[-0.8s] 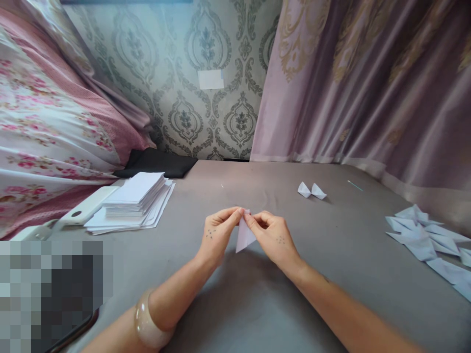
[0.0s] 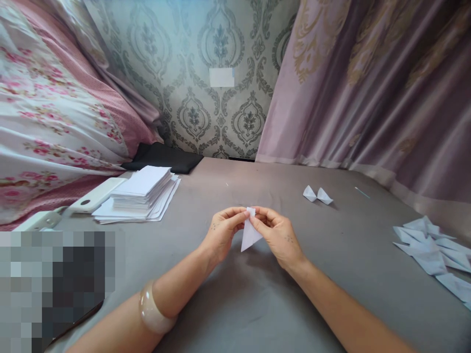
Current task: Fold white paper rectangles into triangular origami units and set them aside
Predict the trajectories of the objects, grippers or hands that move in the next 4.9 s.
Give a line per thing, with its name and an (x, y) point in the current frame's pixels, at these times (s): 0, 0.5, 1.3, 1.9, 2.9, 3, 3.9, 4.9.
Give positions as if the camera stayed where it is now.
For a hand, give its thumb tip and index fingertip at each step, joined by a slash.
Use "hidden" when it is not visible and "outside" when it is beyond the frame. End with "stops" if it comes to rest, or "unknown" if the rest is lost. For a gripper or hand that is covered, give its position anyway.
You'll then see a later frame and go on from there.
white folded origami paper: (249, 230) (246, 232) (249, 232) (248, 239) (261, 230) (259, 230) (252, 220) (249, 220)
left hand: (251, 213)/(251, 214) (248, 214)/(248, 214) (252, 212)/(251, 214) (253, 217)/(250, 220) (259, 227)/(258, 225) (258, 229)/(258, 225) (251, 221)/(252, 219) (247, 224)/(255, 213)
right hand: (251, 217)/(249, 210) (251, 220)/(243, 210) (256, 210)/(249, 216) (250, 219)/(249, 223) (265, 218)/(264, 218) (261, 218)/(261, 219) (255, 225)/(254, 208) (261, 226)/(251, 208)

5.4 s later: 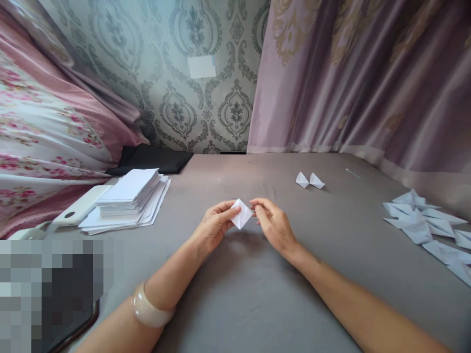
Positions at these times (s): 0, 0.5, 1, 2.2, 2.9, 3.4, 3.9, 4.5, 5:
white folded origami paper: (241, 214) (241, 219) (241, 220) (247, 223) (245, 223) stops
left hand: (242, 207)/(244, 205) (243, 208)/(243, 209) (242, 208)/(243, 212) (243, 219)/(239, 223) (237, 221)/(238, 216) (240, 223)/(250, 222) (239, 224)/(250, 221) (239, 222)/(248, 220) (233, 220)/(240, 222)
right hand: (256, 210)/(247, 205) (245, 212)/(243, 213) (241, 221)/(240, 224) (247, 217)/(245, 222) (252, 220)/(248, 214) (253, 219)/(243, 216) (266, 230)/(248, 224) (259, 240)/(241, 229) (258, 240)/(242, 232)

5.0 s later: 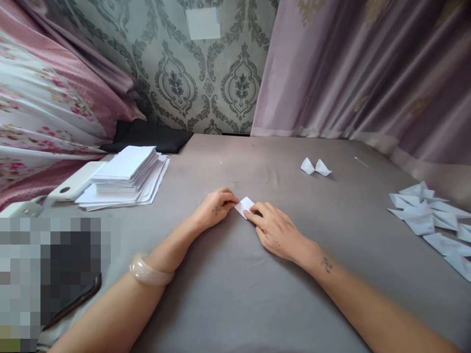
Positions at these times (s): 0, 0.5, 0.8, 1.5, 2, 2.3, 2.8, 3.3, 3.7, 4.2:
left hand: (235, 203)/(241, 205) (236, 224)/(244, 218) (238, 213)/(244, 211) (239, 203)/(240, 210) (236, 203)/(238, 207) (235, 202)/(237, 207) (235, 201)/(236, 206) (236, 202)/(235, 206) (238, 202)/(249, 200) (236, 205)/(250, 204)
right hand: (260, 223)/(243, 215) (259, 216)/(245, 201) (256, 209)/(244, 201) (257, 208)/(251, 208) (257, 201)/(253, 206) (256, 202)/(253, 206) (255, 202)/(255, 208) (255, 201)/(256, 208) (256, 201)/(258, 205) (264, 198)/(259, 195)

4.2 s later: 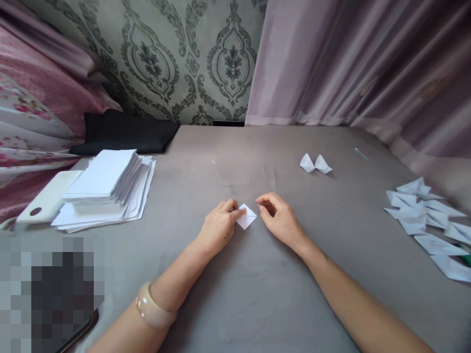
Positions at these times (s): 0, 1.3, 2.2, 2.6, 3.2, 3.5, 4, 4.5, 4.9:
white folded origami paper: (246, 217) (239, 217) (245, 215) (236, 225) (242, 204) (244, 205) (244, 209) stops
left hand: (233, 216)/(247, 212) (231, 213)/(231, 214) (239, 210)/(236, 207) (237, 211)/(233, 217) (240, 212)/(238, 209) (240, 211)/(237, 210) (235, 214)/(239, 213) (235, 217)/(236, 218) (233, 213)/(234, 217)
right hand: (262, 208)/(256, 204) (247, 228)/(236, 222) (247, 211)/(246, 200) (242, 223)/(246, 217) (248, 211)/(246, 208) (245, 214)/(246, 211) (256, 212)/(248, 213) (249, 218)/(246, 217) (251, 212)/(250, 217)

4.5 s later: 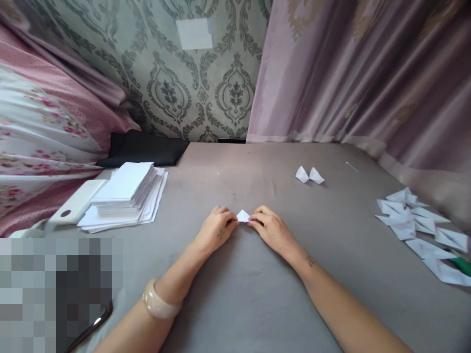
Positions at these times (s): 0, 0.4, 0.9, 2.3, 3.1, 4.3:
left hand: (238, 221)/(238, 223) (236, 218)/(236, 222) (236, 217)/(235, 221) (235, 217)/(245, 216) (236, 216)/(244, 216) (231, 216)/(231, 219)
right hand: (250, 222)/(247, 222) (251, 217)/(251, 222) (250, 215)/(253, 220) (254, 214)/(256, 222) (254, 216)/(258, 221) (245, 230)/(239, 223)

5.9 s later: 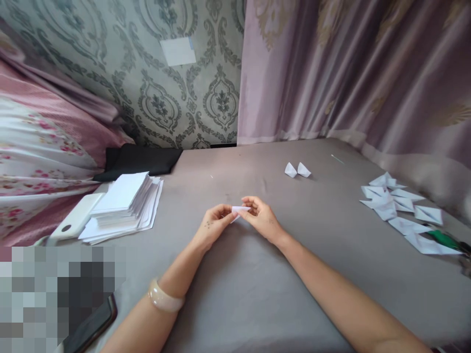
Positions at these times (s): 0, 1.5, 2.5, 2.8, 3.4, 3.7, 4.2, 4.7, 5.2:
left hand: (238, 213)/(237, 215) (235, 208)/(234, 207) (237, 206)/(242, 209) (240, 213)/(239, 225) (241, 218)/(238, 226) (240, 215)/(237, 215) (237, 212)/(232, 201) (240, 212)/(241, 209) (241, 214)/(240, 212)
right hand: (240, 213)/(241, 204) (244, 212)/(237, 200) (243, 210)/(239, 213) (247, 215)/(243, 219) (247, 220)/(246, 225) (240, 216)/(243, 216) (240, 211)/(241, 203) (242, 210)/(241, 206) (243, 207)/(240, 209)

